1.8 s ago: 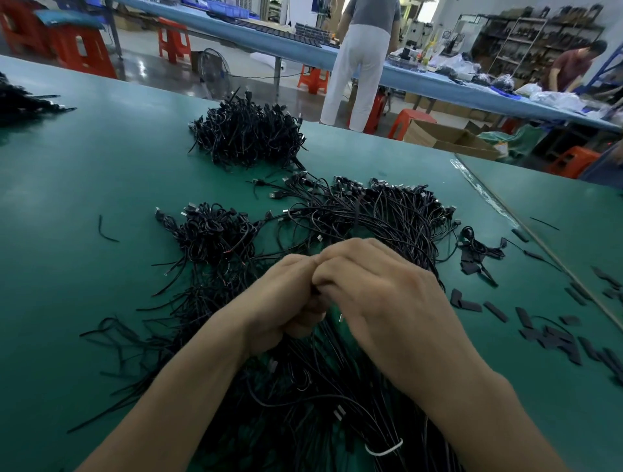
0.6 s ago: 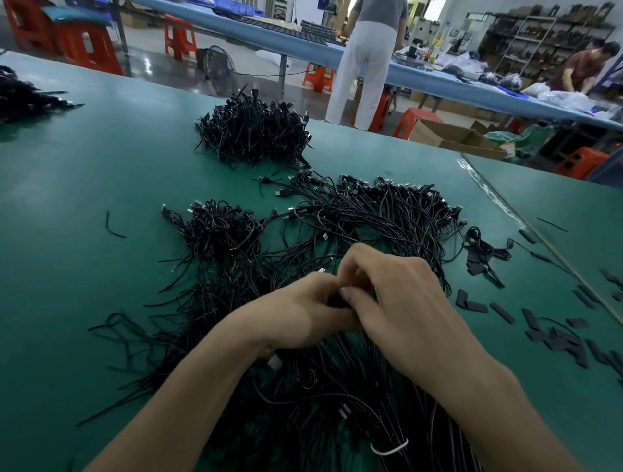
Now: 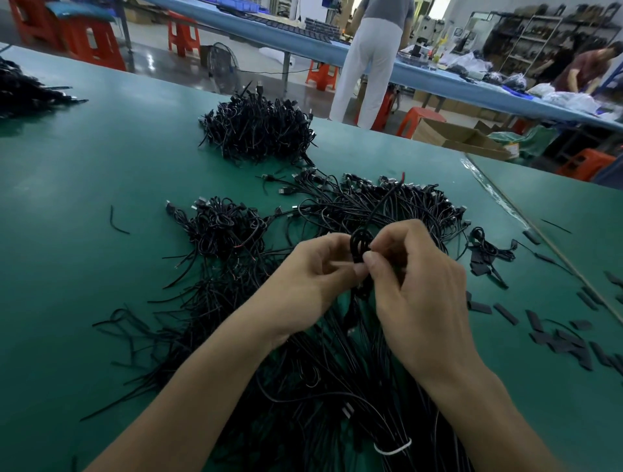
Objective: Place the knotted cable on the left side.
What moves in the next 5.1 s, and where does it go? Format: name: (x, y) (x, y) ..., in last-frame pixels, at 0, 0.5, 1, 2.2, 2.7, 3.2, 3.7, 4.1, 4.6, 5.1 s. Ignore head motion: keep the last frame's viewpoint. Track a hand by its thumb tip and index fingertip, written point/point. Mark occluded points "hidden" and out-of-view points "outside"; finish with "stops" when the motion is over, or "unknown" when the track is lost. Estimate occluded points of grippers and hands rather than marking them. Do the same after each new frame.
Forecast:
black USB cable: (360, 261) (362, 259) (376, 244) (356, 244) (364, 255) (368, 267) (249, 197) (245, 208) hidden hidden
left hand: (367, 266)/(371, 260) (341, 256)/(375, 246) (369, 269)/(371, 207) (335, 229)/(383, 235) (372, 275)/(390, 246) (367, 278)/(376, 262) (268, 208)/(244, 189) (259, 218)/(266, 215) (302, 269)/(290, 279) (365, 265)/(352, 299)
right hand: (368, 254)/(372, 251) (371, 252)/(388, 251) (368, 257)/(395, 254) (365, 252)/(386, 254) (367, 266)/(398, 271) (375, 280)/(394, 285) (350, 329)/(361, 310) (286, 340)/(293, 337) (289, 315)/(292, 317) (410, 237)/(390, 233)

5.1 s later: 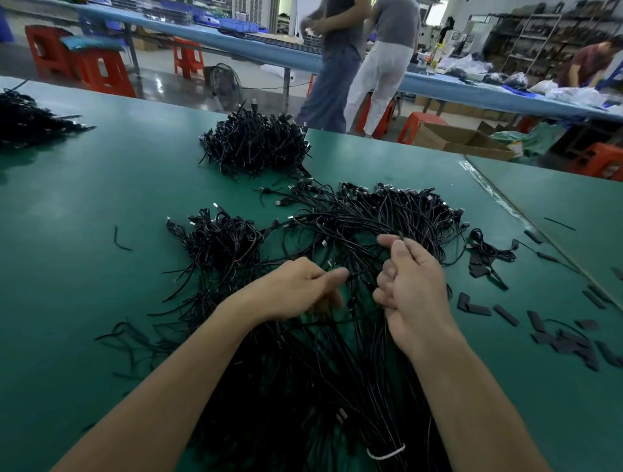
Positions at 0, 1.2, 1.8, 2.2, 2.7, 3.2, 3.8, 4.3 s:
black USB cable: (362, 265) (344, 252) (318, 278) (344, 272) (294, 269) (320, 271) (313, 286) (304, 291)
left hand: (352, 271)/(342, 305) (340, 251)/(327, 327) (324, 250)/(346, 259) (338, 257)/(326, 329) (290, 219)/(330, 257) (338, 254)/(353, 281) (336, 251)/(313, 310) (311, 231)/(337, 249)
right hand: (396, 243)/(375, 240) (363, 234)/(354, 253) (323, 298)/(337, 327) (361, 243)/(363, 249) (319, 295)/(317, 319) (325, 304)/(340, 332) (346, 260)/(340, 286) (307, 306)/(315, 332)

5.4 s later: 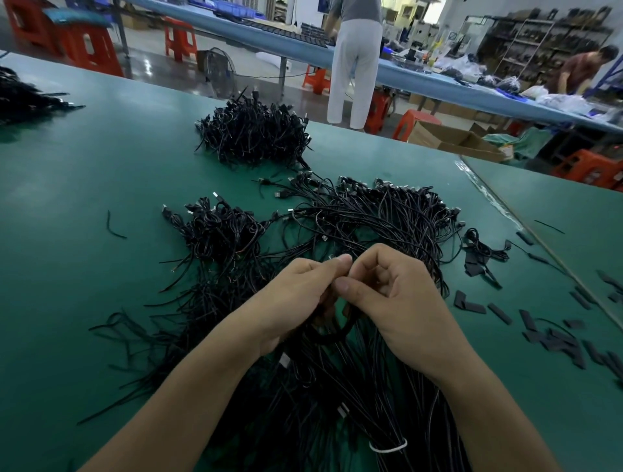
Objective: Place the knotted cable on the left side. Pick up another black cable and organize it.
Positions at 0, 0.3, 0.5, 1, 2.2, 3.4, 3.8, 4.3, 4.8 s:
black USB cable: (329, 319) (331, 307) (328, 303) (300, 261) (292, 239) (306, 243) (310, 246) (306, 244) (301, 288)
black twist tie: hidden hidden hidden hidden (263, 321) (267, 219) (273, 219) (270, 221) hidden
left hand: (349, 256)/(337, 305) (348, 240)/(376, 286) (340, 238)/(359, 297) (302, 212)/(285, 268) (285, 202)/(282, 255) (287, 205)/(335, 233) (296, 208)/(342, 237) (292, 201)/(326, 250) (321, 232)/(308, 277)
right hand: (331, 282)/(346, 286) (330, 262)/(346, 268) (330, 263)/(346, 269) (249, 355)/(261, 317) (261, 319)/(276, 348) (313, 251)/(316, 252) (311, 253)/(305, 248) (311, 258)/(303, 264) (308, 271)/(309, 274)

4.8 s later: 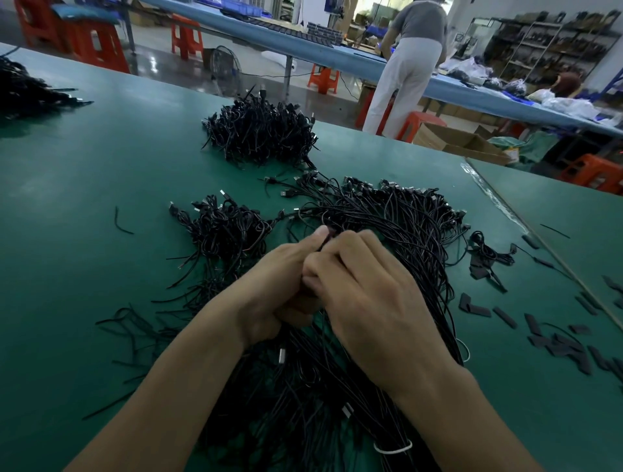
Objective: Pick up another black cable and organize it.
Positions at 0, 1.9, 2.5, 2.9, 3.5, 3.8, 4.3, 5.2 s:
black USB cable: (310, 287) (299, 297) (327, 291) (336, 292) (307, 323) (312, 312) (348, 247) (377, 219)
left hand: (331, 231)/(317, 276) (321, 264)/(319, 291) (355, 326)/(342, 309) (360, 329)/(352, 324) (356, 310)/(342, 304) (353, 295)/(342, 280) (356, 234)/(372, 225) (359, 254)/(340, 240)
right hand: (317, 270)/(319, 273) (314, 288)/(312, 285) (328, 275)/(334, 283) (322, 290)/(320, 275) (332, 272)/(339, 273) (346, 255)/(351, 259) (359, 233)/(348, 241) (377, 240)/(363, 252)

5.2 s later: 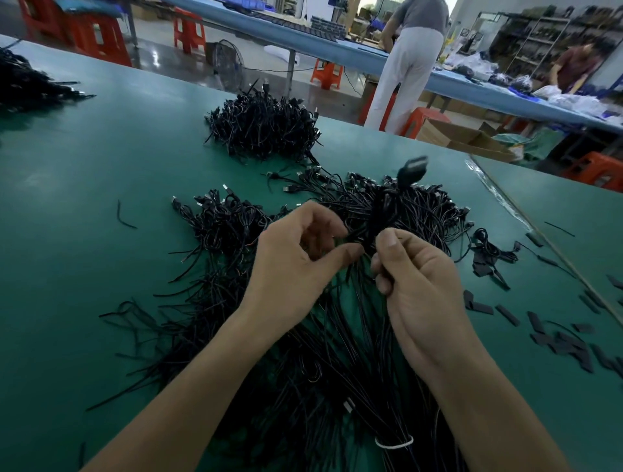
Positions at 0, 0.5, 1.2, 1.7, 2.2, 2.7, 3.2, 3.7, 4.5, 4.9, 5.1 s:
black USB cable: (382, 214) (343, 258) (364, 230) (359, 256) (384, 253) (345, 245) (355, 257) (313, 203) (247, 215) hidden hidden
left hand: (363, 249)/(344, 235) (326, 245)/(361, 244) (352, 249)/(378, 268) (369, 252)/(378, 236) (357, 255)/(389, 266) (359, 253)/(360, 237) (345, 257)/(358, 235) (316, 236)/(313, 231) (260, 217)/(260, 205) (282, 231)/(286, 228) (280, 227)/(284, 225)
right hand: (381, 235)/(367, 248) (355, 256)/(346, 271) (378, 239)/(364, 246) (371, 252)/(351, 263) (392, 243)/(382, 251) (364, 246)/(350, 252) (360, 261)/(345, 270) (358, 269)/(351, 274) (357, 297)/(352, 308) (333, 290)/(336, 294) (278, 323)/(300, 332)

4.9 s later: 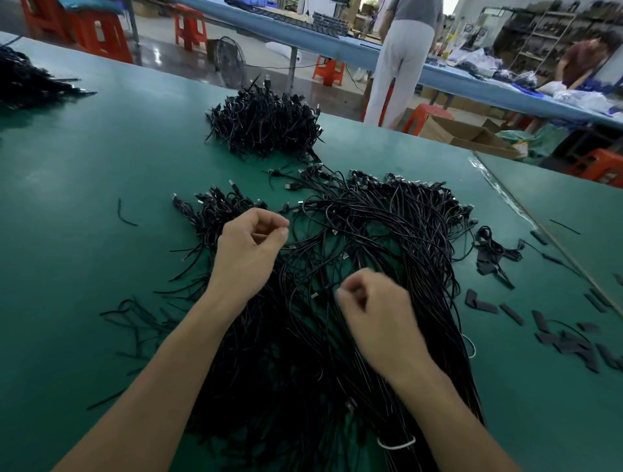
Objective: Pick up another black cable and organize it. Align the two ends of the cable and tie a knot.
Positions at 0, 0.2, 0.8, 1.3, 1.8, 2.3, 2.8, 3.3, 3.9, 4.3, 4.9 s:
black USB cable: hidden hidden hidden hidden (294, 237) (348, 248) (335, 226) (376, 232) (318, 293) (341, 283) (316, 264)
left hand: (283, 228)/(287, 225) (281, 225)/(285, 222) (289, 227)/(295, 224) (353, 295)/(366, 271) (247, 160)/(254, 207) (337, 250)/(331, 270) (307, 209)/(295, 240) (338, 229)/(314, 271) (318, 207)/(351, 218) (356, 234)/(350, 305) (310, 195)/(367, 198)
right hand: (334, 288)/(338, 292) (278, 321)/(301, 330) (305, 294)/(301, 310) (293, 275)/(306, 317) (340, 272)/(356, 317) (374, 235)/(371, 281) (369, 257)/(354, 265) (425, 204)/(409, 250) (325, 287)/(349, 331) (342, 258)/(344, 288) (330, 277)/(347, 316)

